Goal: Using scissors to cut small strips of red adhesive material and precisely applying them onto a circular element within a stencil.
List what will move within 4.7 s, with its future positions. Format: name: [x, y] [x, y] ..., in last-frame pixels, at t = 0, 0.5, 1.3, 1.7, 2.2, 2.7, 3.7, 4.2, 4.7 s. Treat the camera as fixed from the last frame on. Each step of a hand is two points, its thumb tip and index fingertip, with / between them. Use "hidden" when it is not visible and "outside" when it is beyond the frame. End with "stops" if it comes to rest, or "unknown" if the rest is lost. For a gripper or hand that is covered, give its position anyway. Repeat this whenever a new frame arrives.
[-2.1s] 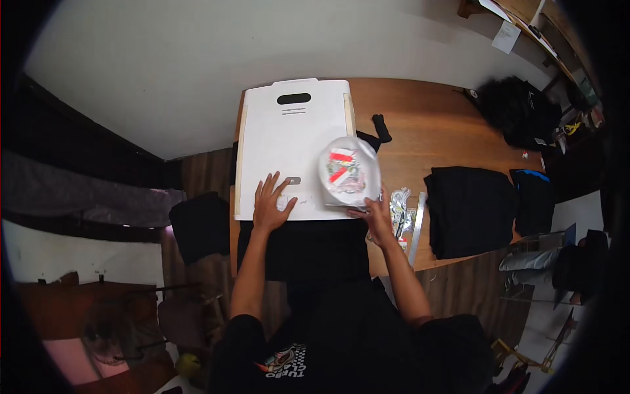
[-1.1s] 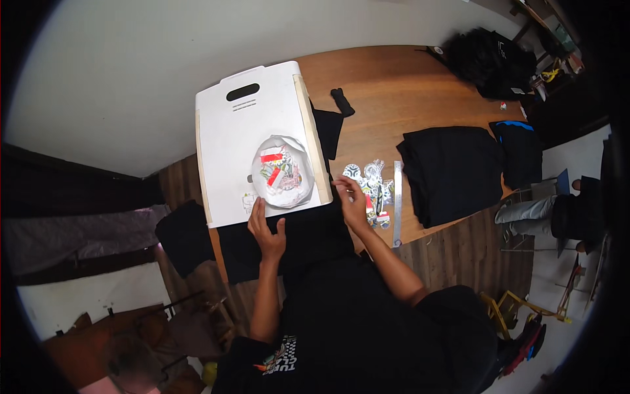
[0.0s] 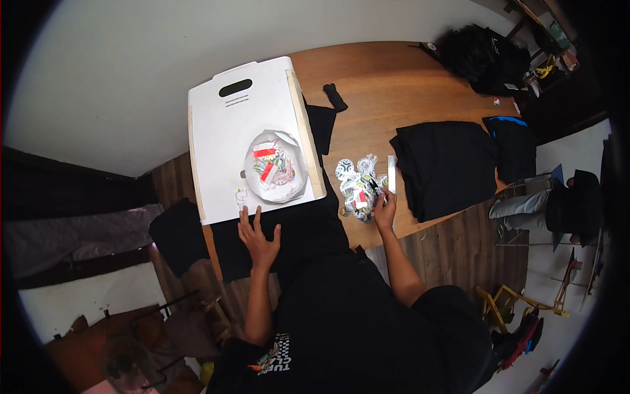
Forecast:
small black scissors: [376, 189] [391, 184] [368, 190] [368, 193] [367, 195] [376, 197] [332, 173] [321, 175] [311, 189]
red and white sticker: [361, 198] [361, 198] [361, 198] [363, 194] [364, 196] [369, 198] [304, 182] [297, 180] [289, 178]
left hand: [272, 224]/[254, 206] [270, 224]/[252, 206] [272, 221]/[253, 202] [272, 222]/[254, 203] [275, 220]/[254, 201] [288, 200]/[290, 194] [292, 183]/[279, 167] [285, 186]/[278, 175] [282, 187]/[274, 173]
right hand: [377, 190]/[380, 185] [382, 179]/[382, 180] [353, 192]/[362, 182] [352, 197]/[361, 183] [354, 198]/[360, 186] [360, 201]/[363, 192] [303, 184]/[306, 169] [298, 181]/[296, 179] [313, 187]/[301, 201]

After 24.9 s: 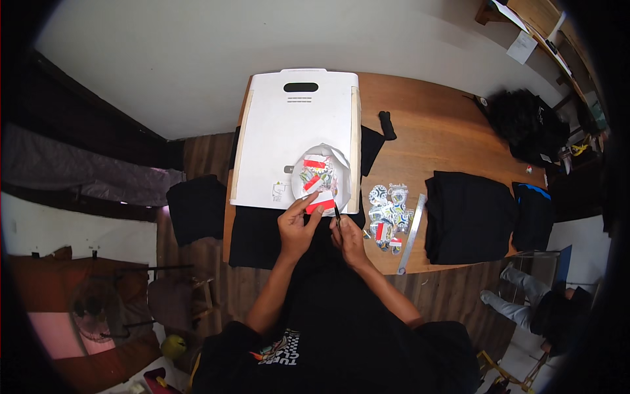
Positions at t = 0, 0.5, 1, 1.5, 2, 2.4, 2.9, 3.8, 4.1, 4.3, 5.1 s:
small black scissors: [338, 214] [338, 214] [339, 214] [338, 214] [340, 215] [340, 213] [341, 213] [342, 212] [342, 212] [343, 211] [344, 198]
right hand: [340, 217]/[327, 226] [339, 217]/[327, 226] [342, 215]/[328, 224] [341, 215]/[328, 224] [342, 217]/[328, 226] [342, 216]/[330, 224] [343, 214]/[330, 223] [342, 213]/[331, 221] [342, 212]/[330, 221] [346, 209]/[332, 217] [327, 203]/[330, 201]

